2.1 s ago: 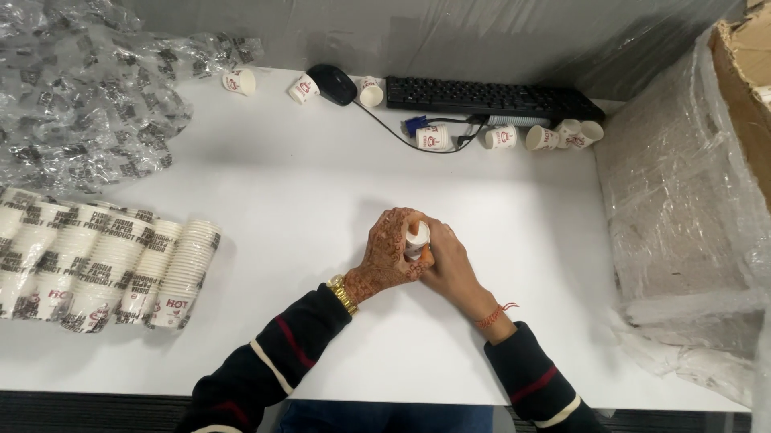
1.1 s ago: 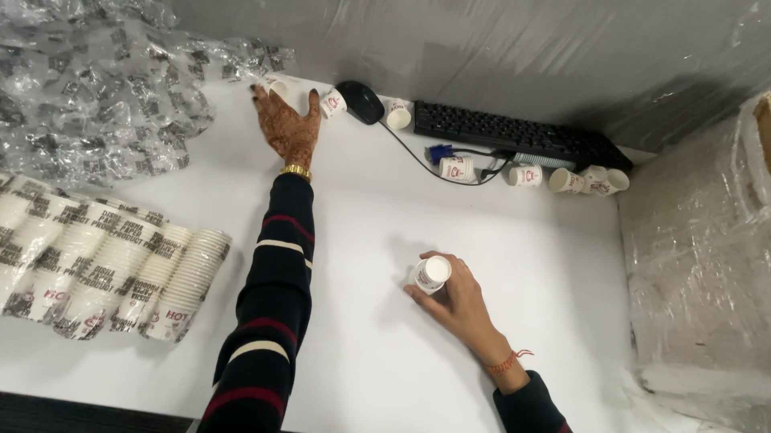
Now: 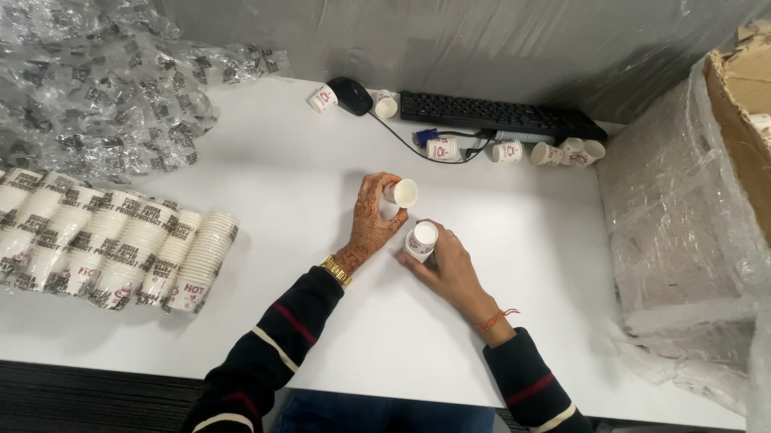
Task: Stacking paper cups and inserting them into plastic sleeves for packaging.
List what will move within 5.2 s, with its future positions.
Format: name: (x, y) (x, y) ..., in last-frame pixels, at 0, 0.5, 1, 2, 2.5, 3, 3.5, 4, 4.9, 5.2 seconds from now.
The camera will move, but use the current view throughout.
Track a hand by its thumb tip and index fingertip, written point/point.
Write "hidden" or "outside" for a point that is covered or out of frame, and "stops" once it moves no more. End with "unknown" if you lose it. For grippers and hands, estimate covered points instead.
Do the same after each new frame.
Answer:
white paper cup: (322, 99) (322, 99) (322, 99) (326, 104) (328, 123) (427, 230) hidden hidden hidden hidden
white paper cup: (385, 105) (385, 105) (385, 105) (385, 105) (385, 105) (385, 105) (385, 105) (385, 96) (384, 104) (390, 162)
left hand: (407, 209)/(397, 180) (427, 243)/(440, 236) (384, 195)/(381, 177) (346, 127)/(338, 103) (340, 128)/(331, 111) (429, 252)/(425, 229) (433, 175)/(423, 164) (396, 129)/(387, 106) (389, 121)/(387, 106) (407, 166)/(385, 151)

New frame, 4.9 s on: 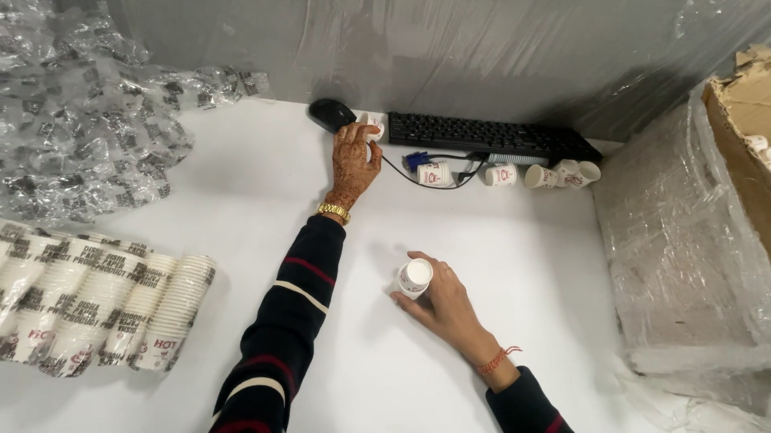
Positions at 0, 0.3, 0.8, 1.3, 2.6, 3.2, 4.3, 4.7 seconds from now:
stack of paper cups: (414, 278) (413, 276) (419, 280) (414, 258) (414, 268) stops
white paper cup: (371, 127) (379, 190) (425, 280) hidden hidden hidden hidden hidden
white paper cup: (435, 174) (435, 174) (435, 174) (435, 174) (425, 208) (422, 210) (427, 212) (447, 191)
white paper cup: hidden hidden hidden hidden (415, 211) (412, 213) (421, 219) (401, 203)
left hand: (377, 144)/(374, 129) (397, 192)/(373, 176) (438, 282)/(429, 259) (428, 278)/(422, 245) (421, 232)/(427, 196) (411, 224)/(424, 197) (417, 232)/(420, 198) (409, 216)/(396, 185)
right hand: (394, 300)/(411, 258) (394, 299)/(411, 256) (399, 303)/(410, 276) (425, 285)/(425, 253) (432, 213)/(437, 201) (439, 203)/(436, 198) (436, 222)/(428, 190) (435, 206)/(442, 186)

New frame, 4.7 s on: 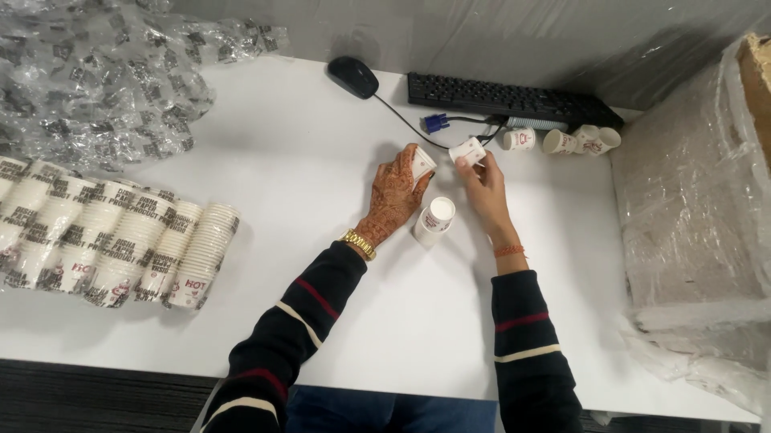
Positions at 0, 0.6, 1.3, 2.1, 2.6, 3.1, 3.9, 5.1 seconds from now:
white paper cup: (467, 152) (451, 206) (444, 214) (452, 222) hidden hidden hidden hidden
white paper cup: (420, 162) (418, 165) (412, 165) (432, 170) (426, 173) (415, 167) (426, 180) (428, 176)
left hand: (428, 176)/(417, 144) (423, 179)/(416, 147) (396, 186)/(392, 155) (406, 173)/(404, 138) (435, 191)/(425, 159) (425, 179)/(407, 152) (424, 178)/(430, 188) (430, 189)/(433, 167)
right hand: (456, 164)/(462, 146) (441, 231)/(438, 196) (434, 229)/(422, 197) (432, 246)/(434, 212) (432, 257)/(437, 215) (444, 252)/(441, 198) (425, 194)/(435, 167) (464, 236)/(463, 187)

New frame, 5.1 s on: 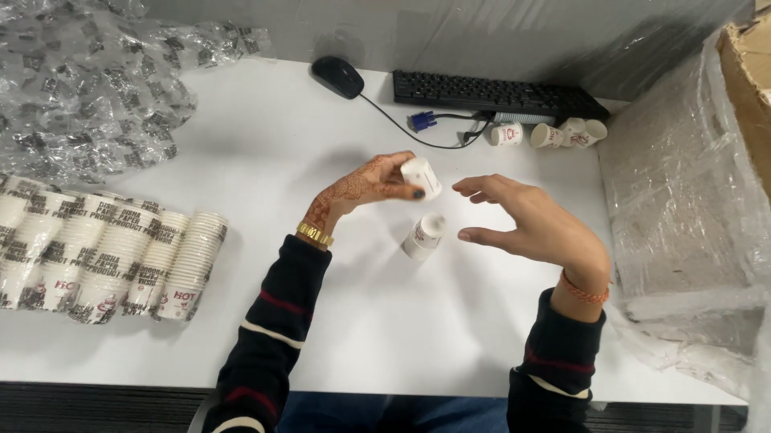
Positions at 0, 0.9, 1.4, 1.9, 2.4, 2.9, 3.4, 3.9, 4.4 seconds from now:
white paper cup: (507, 135) (507, 135) (503, 141) (476, 168) (443, 220) (433, 226) hidden hidden hidden
left hand: (423, 191)/(425, 168) (397, 271)/(439, 211) (399, 267)/(437, 210) (404, 262)/(432, 208) (406, 261)/(425, 222) (408, 262)/(426, 221) (410, 261)/(433, 212) (409, 264)/(430, 227) (409, 261)/(430, 220)
right hand: (459, 240)/(457, 190) (484, 168)/(517, 134) (492, 161)/(508, 137) (475, 185)/(475, 150) (442, 250)/(427, 211) (438, 248)/(419, 210) (501, 177)/(528, 140) (533, 147)/(593, 116) (533, 145)/(571, 131)

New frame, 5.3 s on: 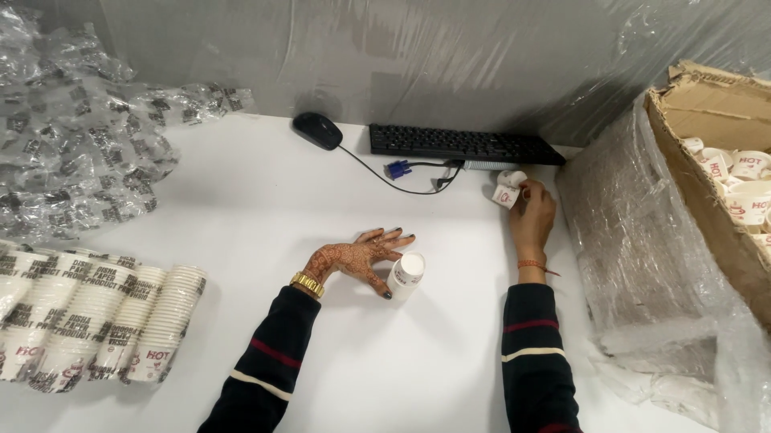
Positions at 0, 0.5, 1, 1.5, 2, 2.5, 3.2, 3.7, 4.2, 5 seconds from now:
white paper cup: (506, 195) (483, 210) (416, 234) (413, 232) hidden hidden (410, 240) (405, 226) (398, 261) (381, 254)
white paper cup: (512, 179) (485, 187) (413, 209) (369, 195) (407, 216) (412, 254) hidden hidden hidden hidden
white paper cup: (525, 191) (508, 198) (440, 215) (429, 215) (426, 216) (423, 216) (425, 217) (422, 223) (419, 229) (415, 232)
left hand: (385, 306)/(404, 262) (383, 302)/(410, 245) (393, 230)/(390, 189) (372, 194)/(370, 191) (415, 240)/(408, 183) (415, 282)/(426, 238) (408, 265)/(420, 228) (412, 237)/(407, 211) (407, 278)/(400, 246) (374, 270)/(376, 235)
right hand: (516, 200)/(524, 184) (489, 216)/(495, 197) (433, 228)/(432, 215) (425, 230)/(425, 218) (423, 232)/(425, 217) (418, 237)/(423, 218) (420, 236)/(424, 219) (418, 236)/(422, 217) (411, 233)/(420, 219) (405, 239)/(417, 222)

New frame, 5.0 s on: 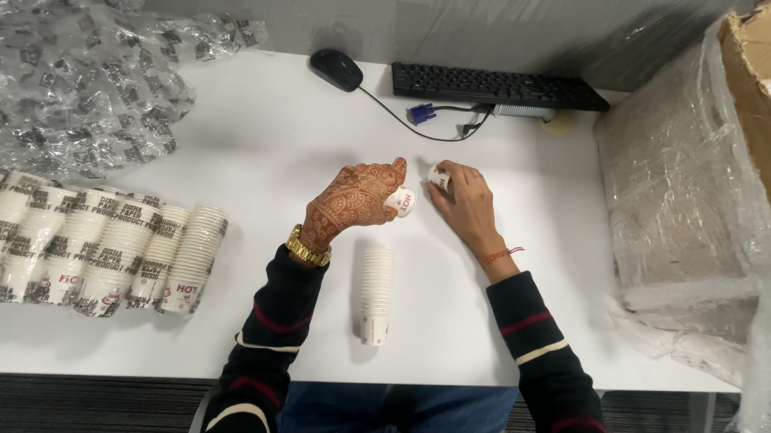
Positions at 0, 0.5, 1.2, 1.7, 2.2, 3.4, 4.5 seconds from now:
stack of paper cups: (376, 295) (376, 295) (376, 295) (376, 295) (385, 281) (376, 255) (368, 224)
white paper cup: (401, 201) (387, 208) (369, 217) (369, 217) (369, 217) (369, 217) hidden
white paper cup: (438, 177) (438, 178) (442, 177) (447, 175) (458, 174) (386, 210) hidden
left hand: (394, 217)/(397, 181) (397, 231)/(393, 197) (358, 298)/(380, 264) (360, 287)/(379, 267) (328, 336)/(352, 308) (372, 292)/(405, 250) (350, 233)/(377, 207)
right hand: (427, 186)/(441, 169) (427, 187)/(440, 168) (433, 185)/(443, 166) (433, 188)/(449, 162) (444, 183)/(462, 163) (381, 238)/(384, 195) (375, 242)/(389, 209)

